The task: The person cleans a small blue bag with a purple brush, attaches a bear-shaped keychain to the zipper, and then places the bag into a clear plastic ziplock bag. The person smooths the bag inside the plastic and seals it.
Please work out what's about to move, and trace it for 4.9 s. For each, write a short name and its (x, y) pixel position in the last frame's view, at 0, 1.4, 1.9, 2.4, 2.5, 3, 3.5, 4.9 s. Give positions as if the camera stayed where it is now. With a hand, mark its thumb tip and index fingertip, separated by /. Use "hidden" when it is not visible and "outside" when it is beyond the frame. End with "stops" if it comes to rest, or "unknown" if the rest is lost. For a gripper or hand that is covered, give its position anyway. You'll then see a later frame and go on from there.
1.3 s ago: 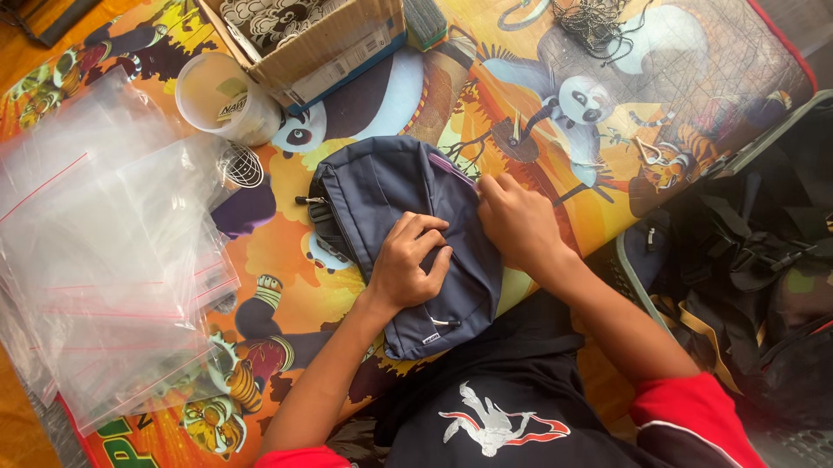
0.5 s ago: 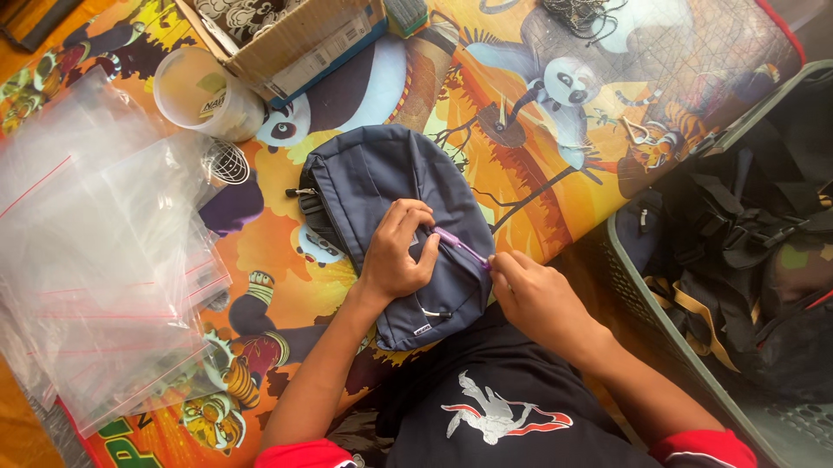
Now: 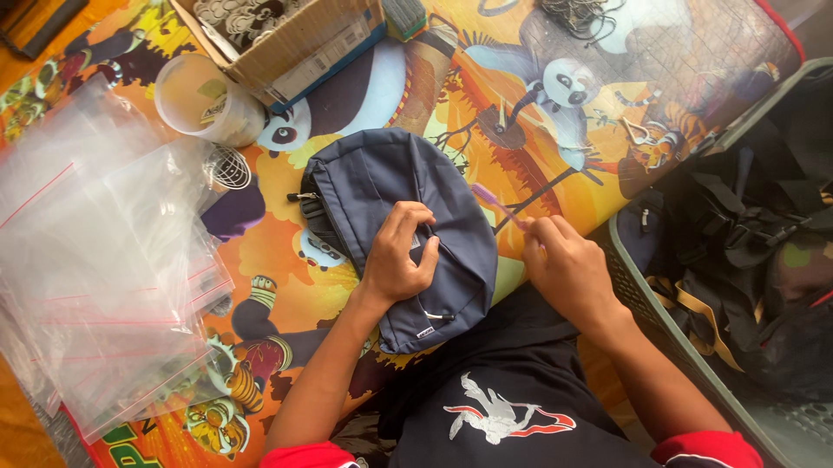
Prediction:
small blue zippered bag: (400, 238) (398, 239) (400, 240) (403, 237) (402, 237) (404, 241) (405, 243) (375, 207)
purple toothbrush: (508, 213) (503, 139) (496, 222) (388, 222) (386, 234) (415, 276) (408, 198) (482, 60)
left hand: (433, 235)/(434, 224) (427, 244)/(447, 213) (370, 254)/(366, 223) (351, 255)/(339, 268) (351, 255)/(340, 268) (350, 257)/(341, 269) (360, 260)/(362, 254) (314, 242)/(313, 248)
right hand: (530, 239)/(528, 235) (520, 174)/(516, 165) (523, 234)/(518, 225) (424, 226)/(423, 224) (420, 243)/(411, 236) (441, 276)/(449, 271) (437, 206)/(433, 199) (453, 115)/(471, 111)

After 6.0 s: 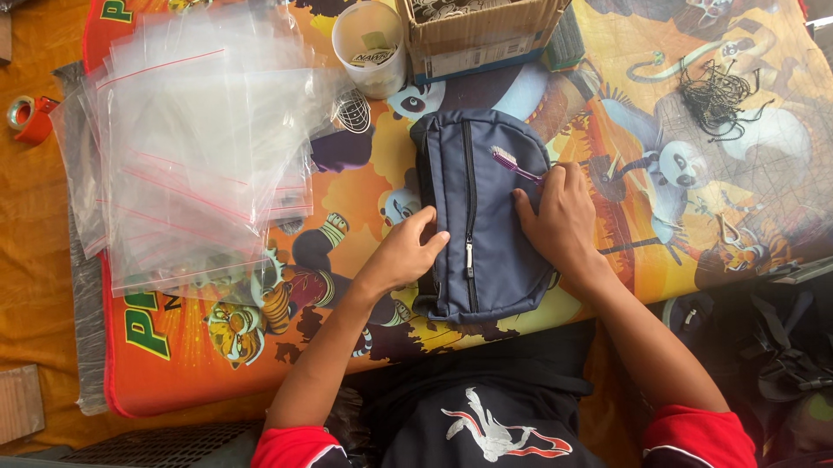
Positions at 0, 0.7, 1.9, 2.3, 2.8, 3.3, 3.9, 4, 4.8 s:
purple toothbrush: (525, 172) (521, 170) (462, 217) (467, 254) (477, 250) (526, 270) (565, 287) (593, 249) (580, 140)
left hand: (442, 237)/(439, 238) (438, 234)/(431, 222) (411, 210)/(411, 226) (413, 210)/(412, 225) (416, 211)/(413, 227) (446, 225)/(430, 228) (450, 225)/(429, 231) stops
right hand: (519, 195)/(546, 189) (518, 193)/(543, 189) (485, 214)/(497, 227) (486, 249)/(500, 255) (507, 249)/(518, 254) (556, 277)/(564, 277) (594, 293)/(597, 292) (625, 265)/(633, 265) (602, 161)/(608, 159)

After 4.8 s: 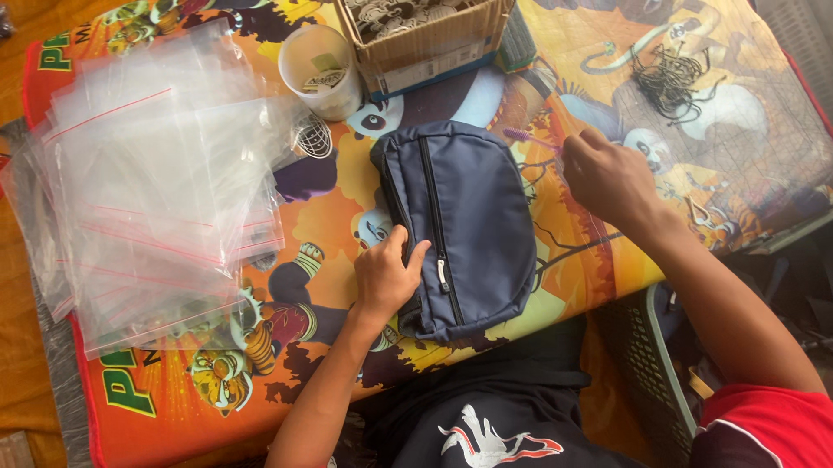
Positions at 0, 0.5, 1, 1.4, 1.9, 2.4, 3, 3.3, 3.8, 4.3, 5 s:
purple toothbrush: (543, 143) (461, 150) (488, 130) (477, 124) (432, 176) (471, 120) (533, 183) (549, 320) (502, 310) (487, 254) (465, 293)
left hand: (428, 244)/(404, 250) (426, 243)/(404, 249) (424, 242)/(402, 249) (423, 241)/(400, 253) (408, 234)/(402, 252) (414, 244)/(404, 247) (476, 230)/(481, 187) (475, 230)/(483, 187) (472, 227)/(483, 191) (429, 209)/(462, 184) (415, 222)/(449, 202)
right hand: (567, 161)/(572, 160) (490, 162)/(492, 154) (518, 137)/(515, 136) (503, 135)/(505, 133) (461, 176)/(461, 169) (498, 132)/(502, 122) (561, 198)/(558, 190) (581, 328)/(588, 328) (536, 313)/(531, 317) (518, 264)/(516, 256) (487, 295)/(489, 289)

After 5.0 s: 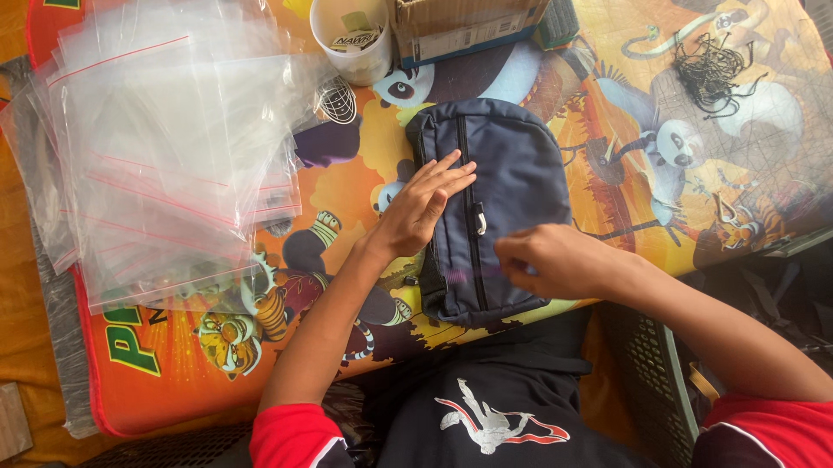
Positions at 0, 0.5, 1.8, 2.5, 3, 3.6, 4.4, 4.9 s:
small blue zippered bag: (491, 211) (490, 211) (492, 219) (491, 213) (478, 201) (469, 226) stops
purple toothbrush: (487, 272) (466, 223) (505, 105) (402, 173) (534, 81) (506, 84) (498, 67) (498, 67)
left hand: (445, 195)/(478, 177) (428, 185)/(478, 180) (453, 204)/(476, 198) (374, 250)/(387, 248) (429, 234)/(445, 232) (487, 233)/(491, 226) (642, 130)/(647, 134) (567, 81)/(576, 86)
right hand: (510, 276)/(512, 269) (494, 234)/(504, 235) (529, 127)/(536, 117) (438, 214)/(441, 196) (525, 178)/(539, 158) (536, 100)/(542, 83) (679, 57)/(702, 43) outside

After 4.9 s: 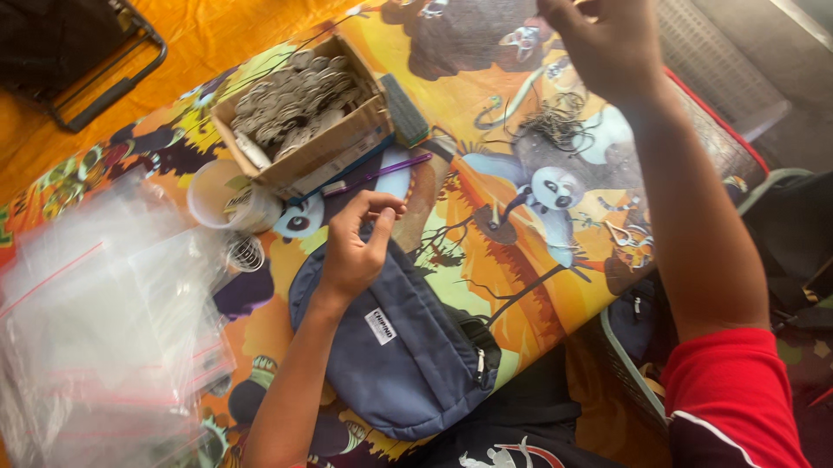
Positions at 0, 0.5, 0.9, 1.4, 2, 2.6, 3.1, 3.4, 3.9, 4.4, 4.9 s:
bear-shaped keychain tag: hidden hidden hidden (247, 118) (375, 394) (423, 374) (420, 394) (416, 398) (425, 390) (416, 368) (421, 374)
thin dark keychain string: (312, 35) hidden hidden hidden (406, 346) (439, 352) (459, 350) (465, 345) (450, 353) (436, 346) (437, 352)
left hand: (389, 208)/(401, 208) (255, 246)/(270, 242) (260, 248)/(273, 244) (249, 279)/(262, 273) (381, 394)/(384, 383) (427, 377)/(430, 380) (429, 394)/(429, 398) (426, 398)/(426, 402) (429, 389)/(428, 370) (412, 366)/(415, 345) (416, 369)/(418, 345)
right hand: outside/(545, 3) (324, 94)/(311, 92) (292, 105)/(298, 112) (274, 99)/(301, 109) (427, 347)/(409, 346) (443, 360)/(438, 352) (497, 349)/(468, 338) (498, 323)/(487, 318) (475, 352)/(449, 347) (448, 357)/(434, 345) (442, 354)/(434, 352)

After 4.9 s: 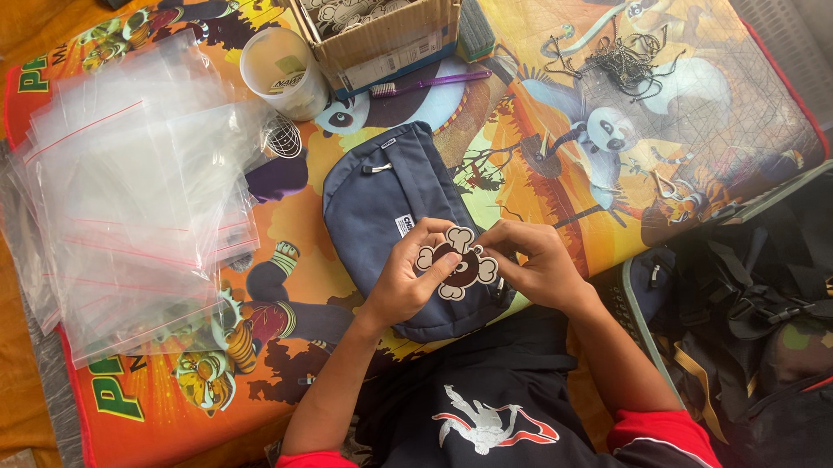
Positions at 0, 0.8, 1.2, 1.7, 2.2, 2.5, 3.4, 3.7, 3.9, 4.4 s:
bear-shaped keychain tag: (457, 263) (458, 270) (458, 272) (451, 270) (453, 272) (446, 278) (443, 273) stops
thin dark keychain string: (475, 247) (477, 256) (477, 257) (479, 251) (484, 260) (488, 263) (468, 267) (474, 263) (482, 273) (486, 268)
left hand: (454, 254)/(460, 232) (458, 263)/(465, 239) (457, 264)/(466, 241) (453, 261)/(460, 238) (455, 263)/(466, 238) (448, 264)/(466, 241) (470, 289)/(478, 256) (482, 277)/(477, 277) (477, 270)/(474, 275) (483, 275)/(480, 273)
right hand: (479, 249)/(472, 246) (483, 260)/(475, 258) (484, 265)/(477, 261) (488, 259)/(483, 239) (498, 251)/(486, 252) (512, 251)/(504, 250) (478, 268)/(474, 270) (485, 264)/(475, 266) (501, 259)/(493, 234) (492, 262)/(500, 260)

